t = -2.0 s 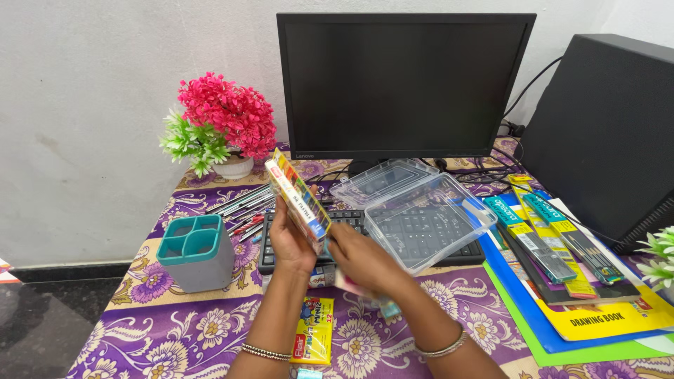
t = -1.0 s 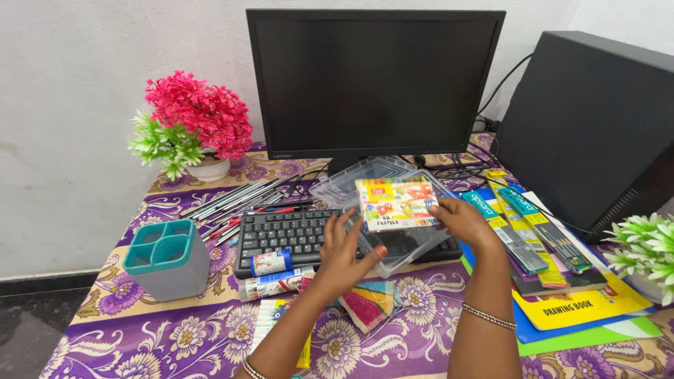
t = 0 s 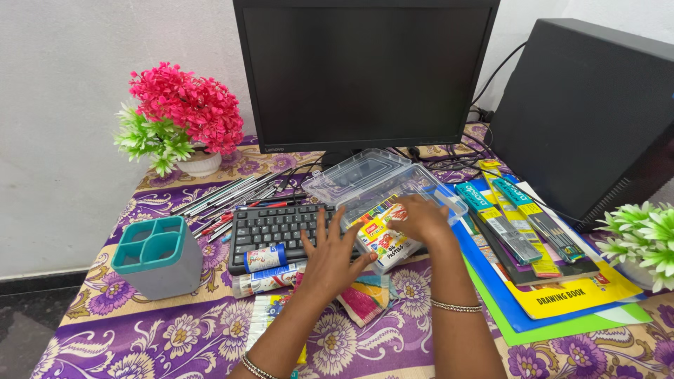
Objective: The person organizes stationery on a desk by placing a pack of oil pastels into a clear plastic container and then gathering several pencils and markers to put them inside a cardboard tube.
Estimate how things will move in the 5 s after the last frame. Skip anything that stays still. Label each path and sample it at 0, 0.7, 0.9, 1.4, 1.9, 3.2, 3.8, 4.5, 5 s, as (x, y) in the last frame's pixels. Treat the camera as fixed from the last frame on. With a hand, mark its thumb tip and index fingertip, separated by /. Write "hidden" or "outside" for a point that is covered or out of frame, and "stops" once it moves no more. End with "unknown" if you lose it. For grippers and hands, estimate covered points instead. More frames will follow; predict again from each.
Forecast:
colorful oil pastels pack: (390, 233) (399, 216) (411, 213) (412, 211) (407, 219) stops
short white cardboard tube with blue base: (264, 258) (264, 258) (264, 258) (264, 258) (264, 258) (288, 214) (318, 222) (305, 232) (322, 211)
round blue tube cap: (282, 254) (282, 254) (282, 254) (282, 254) hidden (297, 206) (309, 213) (325, 222) (333, 215)
left hand: (377, 257)/(360, 224) (373, 256)/(357, 225) (373, 255)/(358, 228) (378, 266)/(359, 230) (332, 246)/(324, 216) (308, 220)/(287, 187) (318, 211)/(314, 215) (306, 209)/(316, 228) (329, 216)/(322, 210)
right hand: (388, 227)/(398, 200) (375, 242)/(388, 200) (385, 234)/(402, 196) (391, 237)/(397, 197) (363, 194)/(360, 178) (313, 214)/(324, 214) (326, 197)/(341, 214) (309, 218)/(328, 219) (340, 189)/(347, 206)

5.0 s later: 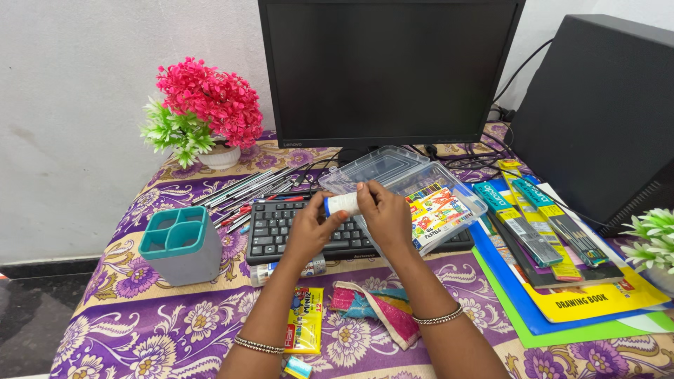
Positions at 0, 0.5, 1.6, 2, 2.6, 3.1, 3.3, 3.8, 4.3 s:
short white cardboard tube with blue base: (343, 204) (338, 210) (327, 217) (317, 211) (313, 210) (312, 210) (310, 210) (313, 213) (317, 217)
round blue tube cap: (352, 210) (360, 203) (348, 215) (348, 235) (348, 261) (348, 280) hidden hidden hidden
pink, yellow and blue cloth: (376, 308) (376, 308) (376, 308) (376, 308) (376, 308) (366, 313) (362, 309) stops
bunch of short colored pencils: hidden hidden hidden (323, 211) (321, 210) (323, 210) (320, 210) (329, 220) (338, 231)
left hand: (348, 210)/(340, 204) (331, 201)/(336, 212) (314, 191)/(324, 217) (305, 194)/(318, 211) (301, 193)/(313, 214) (301, 192)/(310, 213) (299, 192)/(307, 213) (299, 191)/(302, 201) (323, 198)/(306, 204)
right hand: (360, 184)/(366, 201) (350, 193)/(357, 201) (337, 206)/(347, 211) (340, 212)/(344, 211) (348, 277)/(346, 270) (346, 306)/(339, 287) (355, 298)/(350, 287) (346, 207)/(332, 209) (344, 215)/(332, 213)

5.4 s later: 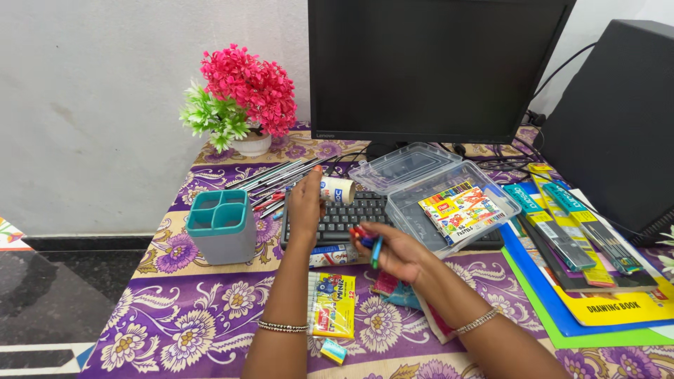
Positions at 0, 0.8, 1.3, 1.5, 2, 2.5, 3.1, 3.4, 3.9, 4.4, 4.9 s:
short white cardboard tube with blue base: (336, 191) (340, 191) (343, 191) (343, 192) (350, 198) (340, 190) (346, 197) (368, 208) (370, 205) (341, 189) (348, 194)
pink, yellow and blue cloth: (406, 298) (406, 298) (419, 301) (420, 281) (384, 193) (412, 182) (395, 195) (396, 222) (392, 224) (396, 220) (386, 215)
bunch of short colored pencils: (368, 243) (374, 273) stops
left hand: (316, 169)/(328, 186) (319, 169)/(332, 175) (323, 170)/(335, 185) (324, 171)/(337, 184) (334, 175)/(344, 189) (319, 169)/(333, 185) (336, 172)/(359, 191) (358, 182)/(372, 202) (356, 179)/(371, 197) (324, 172)/(340, 185) (330, 174)/(342, 185)
right hand: (368, 223)/(360, 228) (373, 240)/(365, 234) (407, 288)/(410, 271) (419, 254)/(426, 247) (393, 187)/(402, 188) (424, 177)/(422, 173) (403, 191)/(407, 192) (388, 203)/(392, 196) (392, 199)/(396, 199) (403, 196)/(394, 197) (387, 203)/(378, 201)

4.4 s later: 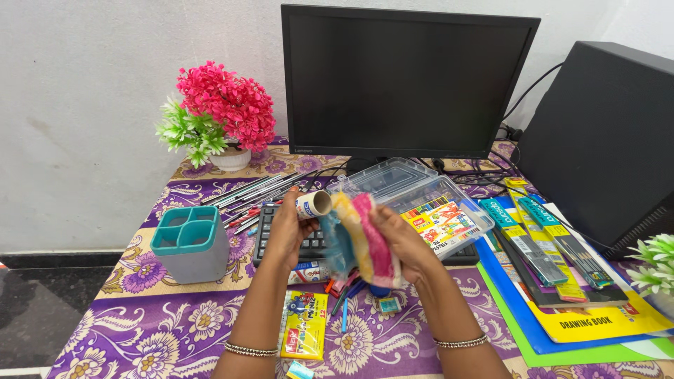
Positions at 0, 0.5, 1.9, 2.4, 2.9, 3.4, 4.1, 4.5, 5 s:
short white cardboard tube with blue base: (312, 205) (320, 210) (316, 203) (315, 204) (334, 211) (337, 214) stops
pink, yellow and blue cloth: (359, 238) (350, 233) (335, 238) (335, 232) (334, 254) stops
left hand: (294, 189)/(311, 201) (300, 191)/(314, 202) (314, 193)/(311, 191) (305, 193)/(310, 194) (330, 198)/(331, 195) (332, 201)/(336, 197) (323, 199)/(344, 197) (328, 200)/(339, 207) (321, 203)/(341, 202)
right hand: (371, 212)/(364, 213) (357, 220)/(349, 217) (348, 222)/(349, 209) (325, 245)/(332, 222) (335, 252)/(339, 243) (336, 256)/(336, 241) (336, 249)/(333, 247) (343, 249)/(349, 245) (339, 253)/(338, 250)

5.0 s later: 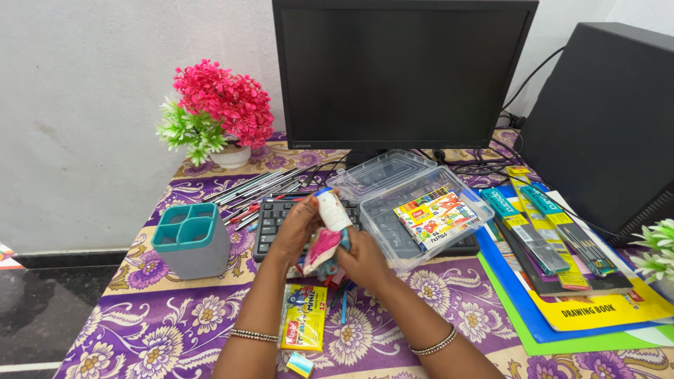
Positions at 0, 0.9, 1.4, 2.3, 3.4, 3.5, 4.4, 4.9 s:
pink, yellow and blue cloth: (325, 249) (323, 250) (333, 236) (330, 245) (329, 247) (332, 242) (337, 236) (330, 248)
left hand: (314, 197)/(335, 196) (316, 198)/(325, 205) (307, 196)/(333, 186) (318, 194)/(336, 187) (320, 194)/(321, 211) (318, 191)/(327, 200) (317, 199)/(323, 188) (316, 193)/(315, 207)
right hand: (334, 246)/(334, 244) (335, 249)/(342, 243) (356, 225)/(337, 220) (351, 226)/(337, 222) (339, 244)/(342, 233) (339, 236)/(332, 221) (350, 223)/(341, 218) (342, 244)/(333, 227)

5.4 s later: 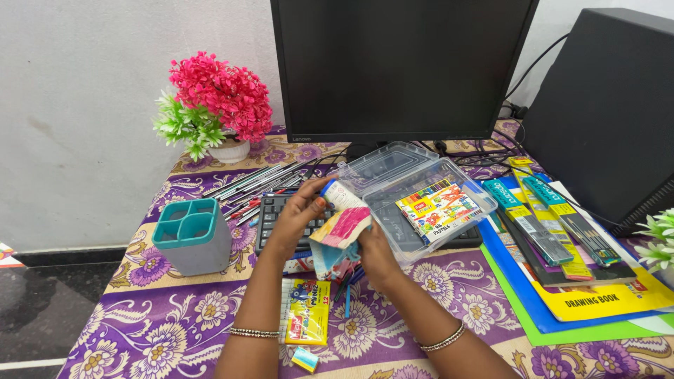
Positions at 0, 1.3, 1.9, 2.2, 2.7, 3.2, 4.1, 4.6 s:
short white cardboard tube with blue base: (342, 197) (338, 203) (336, 208) (337, 209) (317, 184) (351, 199) (343, 192) (357, 193)
pink, yellow and blue cloth: (339, 237) (334, 243) (337, 241) (350, 233) (364, 200) (367, 185) (363, 185) (378, 178)
left hand: (326, 199)/(334, 180) (323, 190)/(335, 183) (326, 194)/(326, 201) (332, 203)/(337, 204) (309, 184)/(312, 188) (356, 209)/(353, 178) (353, 201)/(334, 180) (361, 206)/(344, 188)
right hand: (357, 222)/(349, 212) (341, 225)/(332, 214) (348, 239)/(347, 222) (353, 231)/(348, 204) (366, 212)/(368, 187) (372, 201)/(370, 191) (366, 199)/(369, 176) (379, 198)/(383, 189)

